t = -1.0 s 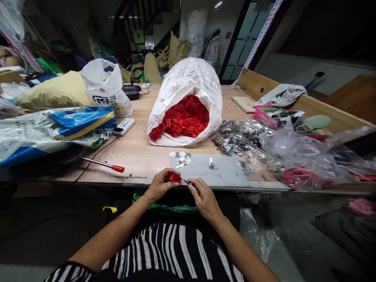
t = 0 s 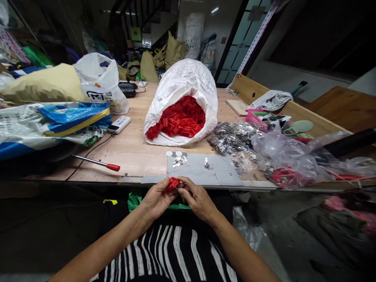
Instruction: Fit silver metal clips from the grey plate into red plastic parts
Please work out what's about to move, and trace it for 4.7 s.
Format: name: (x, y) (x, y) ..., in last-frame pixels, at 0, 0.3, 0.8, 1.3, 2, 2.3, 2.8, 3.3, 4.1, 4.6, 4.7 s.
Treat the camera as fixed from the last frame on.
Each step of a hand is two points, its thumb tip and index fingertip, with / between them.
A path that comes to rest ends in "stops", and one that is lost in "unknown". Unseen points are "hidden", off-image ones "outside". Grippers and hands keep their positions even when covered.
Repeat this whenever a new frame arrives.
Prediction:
red plastic part: (173, 184) (173, 186) (174, 186) (173, 185) (174, 188) (172, 193) hidden hidden hidden hidden hidden
small yellow-handled screwdriver: (183, 184) hidden hidden hidden hidden (189, 178) (191, 163) (194, 162) (195, 164) (193, 162) (192, 162)
left hand: (169, 177)/(174, 178) (170, 179)/(174, 180) (170, 179)/(174, 180) (170, 178)/(173, 179) (172, 181)/(174, 182) (172, 187)/(172, 189) (173, 193)/(172, 192) (177, 142)/(175, 138) unknown
right hand: (180, 189)/(175, 179) (181, 185)/(176, 180) (182, 184)/(175, 181) (181, 187)/(176, 179) (182, 185)/(177, 184) (189, 178)/(184, 178) (189, 164)/(192, 164) (193, 163)/(193, 165) (194, 163)/(192, 162) (193, 163)/(190, 160) (193, 163)/(190, 160)

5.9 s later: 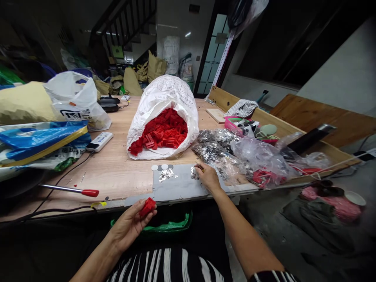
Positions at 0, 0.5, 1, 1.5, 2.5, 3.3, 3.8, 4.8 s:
red plastic part: (147, 208) (149, 200) (152, 196) (155, 198) (159, 201) (160, 206) stops
small yellow-handled screwdriver: (199, 166) (197, 163) (182, 181) (177, 192) (175, 198) stops
silver metal clip: hidden hidden (174, 185) (167, 197) (168, 198) (166, 200) (165, 199) (164, 198)
left hand: (145, 203)/(148, 201) (146, 198)/(153, 197) (149, 195)/(153, 193) (156, 200)/(156, 191) (159, 204)/(160, 197) (160, 208)/(165, 200) stops
right hand: (197, 167)/(194, 166) (196, 165)/(194, 165) (177, 183)/(176, 184) (171, 195)/(171, 196) (171, 199)/(169, 199) (171, 202)/(166, 203) (170, 202)/(166, 202) (169, 201)/(169, 204)

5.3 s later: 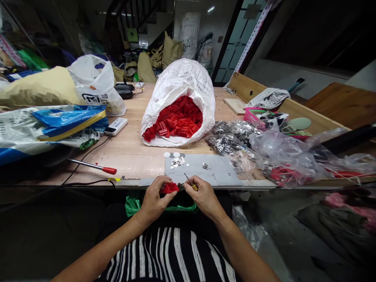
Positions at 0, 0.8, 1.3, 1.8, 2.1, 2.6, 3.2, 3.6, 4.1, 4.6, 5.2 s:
red plastic part: (170, 188) (176, 193) (172, 189) (172, 190) (172, 190) (173, 193) (175, 196) (168, 185) (166, 183) (166, 179) (168, 179)
small yellow-handled screwdriver: (192, 183) (192, 183) (189, 186) (185, 187) (189, 183) (185, 185) (187, 188) (189, 168) (191, 161) (187, 173) (180, 184)
left hand: (174, 191)/(174, 184) (178, 188)/(178, 185) (176, 194)/(176, 180) (174, 195)/(174, 184) (175, 195)/(173, 184) (177, 197)/(175, 187) (178, 201)/(174, 191) (174, 190)/(166, 182) (171, 188)/(166, 179) (168, 181)/(165, 169) (170, 181)/(169, 168)
right hand: (186, 184)/(186, 188) (185, 184)/(186, 188) (184, 186)/(185, 191) (181, 188)/(184, 193) (181, 186)/(183, 188) (178, 189)/(184, 188) (182, 194)/(183, 190) (183, 173)/(185, 174) (189, 163)/(189, 164) (181, 176)/(179, 176) (176, 186)/(172, 188)

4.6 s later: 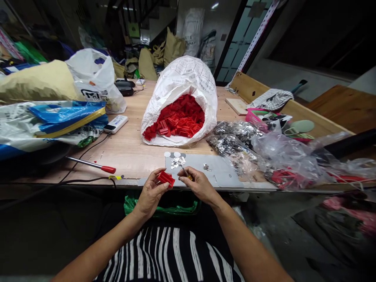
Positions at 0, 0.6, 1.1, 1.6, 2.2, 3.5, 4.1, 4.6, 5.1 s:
red plastic part: (166, 179) (168, 180) (170, 181) (170, 177) (170, 177) (169, 182) (173, 188) hidden hidden
small yellow-handled screwdriver: (187, 174) (180, 186) (185, 179) (181, 183) (180, 183) (184, 187) (181, 186) (212, 172) (204, 165)
left hand: (169, 182)/(165, 169) (170, 182)/(170, 168) (172, 184)/(170, 172) (174, 183)/(176, 171) (174, 183)/(176, 171) (170, 179)/(168, 180) (169, 180)/(172, 182) (167, 202)/(168, 194) (168, 204)/(169, 198)
right hand: (181, 177)/(180, 177) (176, 187)/(173, 189) (184, 182)/(178, 179) (182, 184)/(177, 182) (182, 183)/(177, 182) (179, 189)/(172, 175) (181, 185)/(174, 183) (209, 175)/(208, 173) (204, 166)/(200, 163)

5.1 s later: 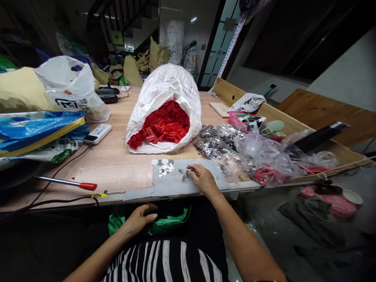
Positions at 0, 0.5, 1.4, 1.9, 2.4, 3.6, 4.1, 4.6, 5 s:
red plastic part: hidden hidden hidden (156, 145) (157, 172) (161, 187) (161, 186) (162, 188) (162, 190)
small yellow-handled screwdriver: (192, 169) (201, 169) (194, 173) (195, 171) (196, 169) (173, 183) (176, 183) stops
left hand: (158, 215)/(159, 208) (162, 218)/(163, 213) (159, 144)/(156, 139) (159, 146)/(157, 148) (157, 175)/(153, 171) (162, 189)/(164, 183) (163, 189)/(163, 183) (162, 190)/(164, 184) (163, 192)/(164, 186)
right hand: (191, 171)/(188, 168) (199, 171)/(197, 171) (192, 173)/(191, 172) (193, 172)/(192, 172) (194, 170)/(192, 171) (170, 185)/(166, 187) (171, 183)/(172, 186) stops

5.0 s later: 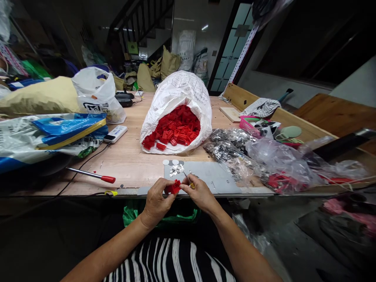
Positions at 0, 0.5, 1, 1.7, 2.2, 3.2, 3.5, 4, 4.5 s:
red plastic part: (174, 188) (177, 192) (180, 202) (174, 198) (171, 194) (164, 191) (163, 190) (167, 185) (170, 186)
small yellow-handled screwdriver: (190, 182) (189, 183) (192, 194) (198, 175) (189, 176) (173, 173) (176, 169) (181, 176) (183, 178)
left hand: (174, 190)/(176, 184) (177, 194)/(179, 189) (181, 207)/(180, 199) (175, 204)/(172, 195) (172, 199)/(169, 190) (165, 195)/(162, 188) (165, 194)/(161, 187) (169, 189)/(167, 183) (172, 189)/(171, 182)
right hand: (182, 184)/(184, 186) (182, 189)/(186, 188) (187, 202)/(187, 197) (196, 179)/(194, 176) (188, 177)/(186, 176) (171, 175)/(170, 174) (176, 174)/(175, 173) (174, 177)/(176, 178) (176, 179)/(175, 178)

